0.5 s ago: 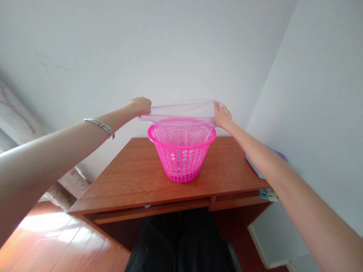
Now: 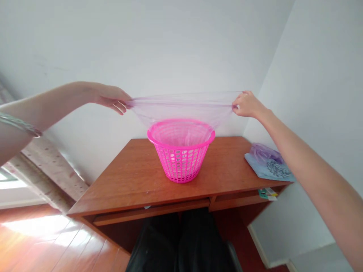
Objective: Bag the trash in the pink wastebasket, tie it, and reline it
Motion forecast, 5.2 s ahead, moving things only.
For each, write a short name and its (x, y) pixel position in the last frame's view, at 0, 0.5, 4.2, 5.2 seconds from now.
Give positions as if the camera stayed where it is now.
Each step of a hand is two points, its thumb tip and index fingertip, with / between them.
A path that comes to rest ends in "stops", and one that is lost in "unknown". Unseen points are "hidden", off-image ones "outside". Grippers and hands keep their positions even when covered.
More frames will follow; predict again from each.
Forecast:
filled translucent purple trash bag: (182, 123) (183, 123) (216, 203) (186, 173)
left hand: (129, 105)/(134, 106) (134, 97)/(135, 104) (139, 44)/(136, 40) (186, 108)/(184, 117)
right hand: (236, 108)/(235, 109) (262, 63)/(261, 70) (294, 34)/(312, 54) unknown

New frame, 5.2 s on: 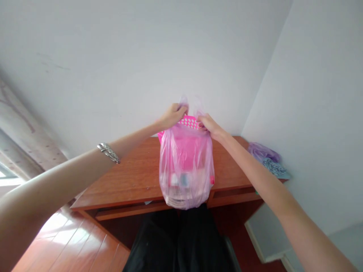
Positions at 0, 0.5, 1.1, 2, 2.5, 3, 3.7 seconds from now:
filled translucent purple trash bag: (186, 168) (187, 171) (191, 171) (193, 173) (191, 173) (190, 184) (202, 207)
left hand: (186, 107)/(184, 116) (207, 118)/(208, 120) (187, 121)/(187, 119) unknown

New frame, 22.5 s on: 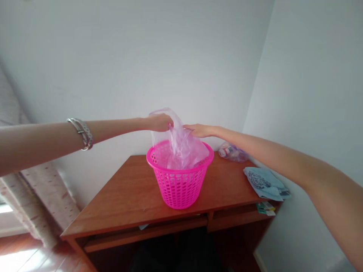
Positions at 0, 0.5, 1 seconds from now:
empty purple bin liner: (180, 145) (180, 148) (182, 162)
left hand: (168, 126)/(171, 125) (146, 150)/(160, 150) unknown
right hand: (188, 135)/(178, 130) (218, 138)/(209, 136) (231, 164)/(221, 150)

